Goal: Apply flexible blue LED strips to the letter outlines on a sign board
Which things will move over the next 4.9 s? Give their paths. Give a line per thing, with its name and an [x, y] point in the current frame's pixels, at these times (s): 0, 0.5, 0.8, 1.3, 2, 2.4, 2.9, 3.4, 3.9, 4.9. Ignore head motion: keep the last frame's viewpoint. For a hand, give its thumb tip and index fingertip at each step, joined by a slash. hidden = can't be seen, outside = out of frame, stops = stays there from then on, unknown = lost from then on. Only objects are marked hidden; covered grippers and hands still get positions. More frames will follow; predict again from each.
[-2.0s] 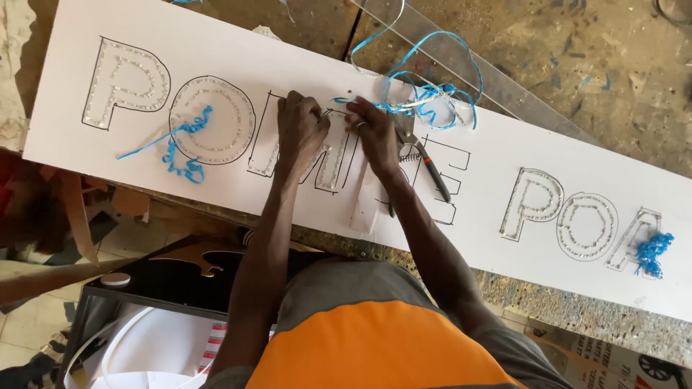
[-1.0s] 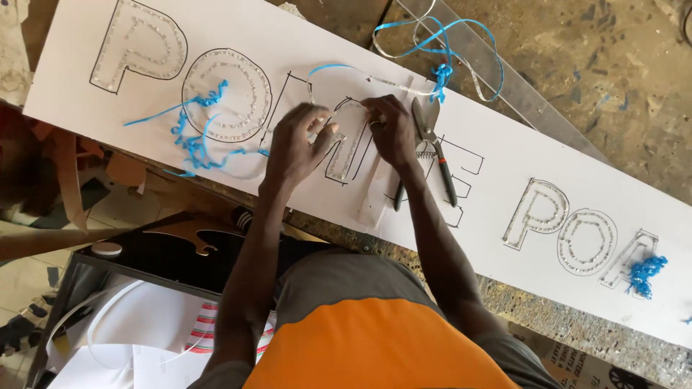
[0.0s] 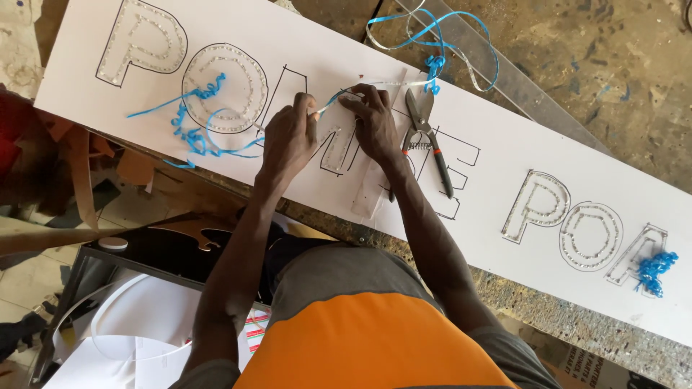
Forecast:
white LED strip with blue backing: [327, 106] [324, 111] [319, 116] [307, 122] [315, 111] [325, 107] [324, 112] [318, 121] [312, 134] [300, 129]
left hand: [315, 117]/[314, 107] [298, 145]/[306, 136] [289, 144]/[294, 151] [257, 154]/[251, 153] [291, 119]/[283, 100] [310, 117]/[304, 118] [311, 128]/[312, 129] [309, 138]/[304, 137] [307, 136]/[303, 136] [293, 125]/[293, 121]
right hand: [359, 113]/[340, 101] [358, 110]/[340, 98] [359, 109]/[338, 99] [357, 108]/[340, 100] [351, 86]/[341, 66] [356, 102]/[340, 94] [356, 103]/[339, 94] [349, 101]/[336, 106] [331, 127]/[314, 132] [318, 134]/[309, 135]

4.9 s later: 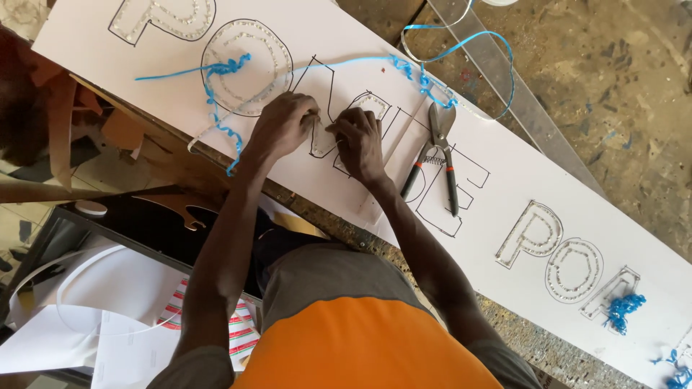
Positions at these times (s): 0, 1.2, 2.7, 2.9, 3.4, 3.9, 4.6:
white LED strip with blue backing: [321, 125] [313, 88] [272, 32] [298, 22] [299, 31] [324, 36] [318, 34]
left hand: [315, 120]/[316, 116] [315, 78]/[306, 72] outside [274, 28]/[279, 15] [278, 30]/[283, 26] [290, 57]/[318, 29] [294, 36]/[307, 36]
right hand: [338, 133]/[329, 132] [340, 145]/[326, 119] [345, 94]/[323, 72] [353, 46]/[349, 1] [334, 63]/[327, 36] [345, 62]/[335, 26] [338, 68]/[320, 46]

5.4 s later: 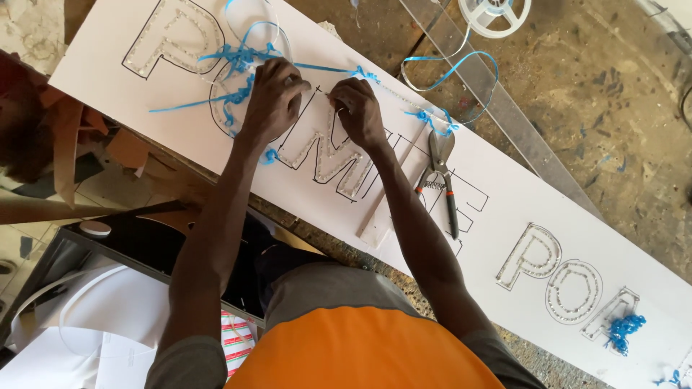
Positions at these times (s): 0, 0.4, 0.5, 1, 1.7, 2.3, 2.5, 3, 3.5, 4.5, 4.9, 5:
white LED strip with blue backing: [308, 73] [308, 74] [308, 74] [305, 74] [312, 94] [307, 110] [287, 101] [309, 113] [307, 112] [288, 146] [253, 141] [236, 140]
left hand: [291, 93]/[307, 92] [291, 95]/[306, 95] [290, 95]/[305, 95] [292, 92]/[304, 93] [306, 113]/[313, 105] [288, 133]/[298, 120] [211, 129]/[219, 115] [295, 120]/[307, 108] [300, 114]/[300, 111] [275, 157]/[278, 146] [147, 188]/[151, 174] [94, 194]/[68, 192]
right hand: [339, 104]/[330, 103] [337, 102]/[327, 101] [340, 103]/[327, 98] [339, 107]/[326, 103] [339, 113]/[322, 100] [339, 116]/[317, 102] [339, 119]/[318, 101] [324, 116]/[318, 104] [315, 113]/[318, 116] [327, 142]/[306, 123] [309, 157]/[301, 147] [307, 152]/[301, 141]

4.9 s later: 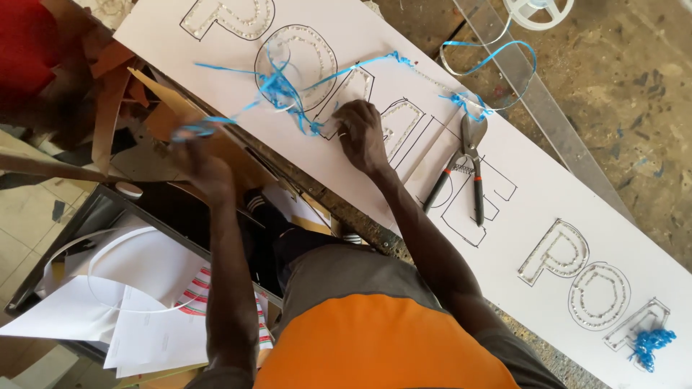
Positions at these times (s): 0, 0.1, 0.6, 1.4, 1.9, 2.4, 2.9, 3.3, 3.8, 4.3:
white LED strip with blue backing: [290, 104] [274, 102] [311, 118] [321, 127] [302, 164] [304, 154] [292, 128] stops
left hand: [188, 135]/[194, 122] [139, 138]/[118, 131] [304, 129]/[306, 109] [328, 138]/[322, 153] [312, 186]/[311, 189] [320, 116]/[324, 118] [298, 137]/[302, 132] [301, 137]/[305, 132] [306, 141]/[309, 136] [304, 141]/[300, 130]
right hand: [340, 128]/[333, 117] [339, 123]/[334, 110] [327, 112]/[325, 109] [340, 117]/[327, 95] [326, 152]/[319, 132] [315, 175]/[298, 161] [350, 105]/[342, 84] [350, 125]/[328, 106] [350, 141]/[342, 113] [419, 180]/[476, 154]

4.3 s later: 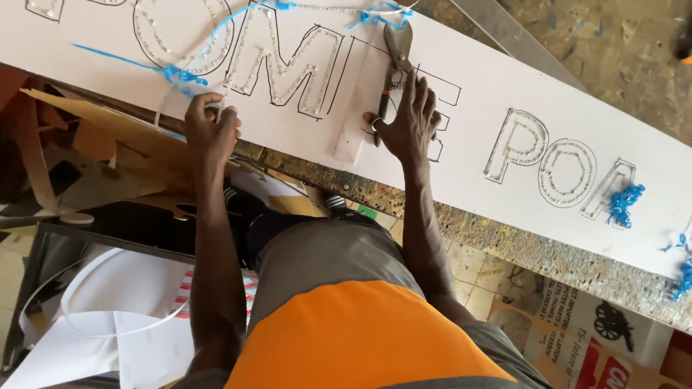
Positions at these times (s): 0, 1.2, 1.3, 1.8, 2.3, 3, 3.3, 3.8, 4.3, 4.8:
white LED strip with blue backing: [216, 99] [224, 98] [221, 95] [223, 94] [220, 95] [201, 76] [208, 77] [203, 77] [201, 82] [193, 88]
metal snips with black and orange handles: [398, 73] [278, 116] [275, 112] [274, 112] [270, 114] [314, 103] [311, 107] [306, 113] stops
left hand: [229, 108]/[221, 99] [226, 96]/[235, 102] [226, 96]/[232, 105] [227, 97]/[234, 102] [226, 96]/[233, 101] [218, 81]/[203, 72] [224, 80]/[207, 72] [237, 88]/[206, 75] [226, 96]/[203, 77] [211, 89]/[197, 78]
right hand: [364, 116]/[411, 69] [292, 125]/[288, 131] [289, 124]/[285, 128] [277, 125]/[271, 122] [273, 124]/[270, 123] [323, 138]/[315, 90] [312, 141]/[314, 96] [268, 105]/[234, 81] [253, 106]/[232, 81] [245, 101]/[228, 99]

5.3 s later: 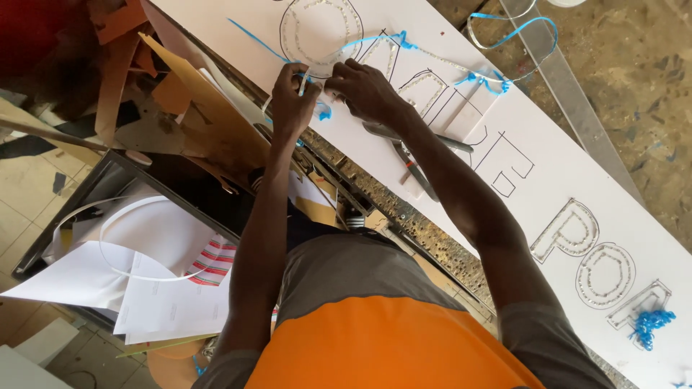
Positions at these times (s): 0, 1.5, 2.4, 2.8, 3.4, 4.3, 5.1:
white LED strip with blue backing: [304, 81] [303, 78] [314, 81] [316, 80] [324, 68] [360, 70] [473, 61]
metal snips with black and orange handles: [402, 143] [402, 143] [402, 143] [402, 143] [402, 143] [521, 152] [527, 163]
left hand: [317, 86]/[308, 74] [313, 79]/[307, 71] [332, 98]/[320, 74] [338, 92]/[320, 75] [339, 93]/[323, 71] [369, 117]/[371, 102] outside
right hand: [341, 100]/[329, 95] [346, 87]/[344, 89] [365, 107]/[339, 87] [356, 107]/[339, 93] [372, 110]/[353, 95] [495, 152]/[491, 135] outside

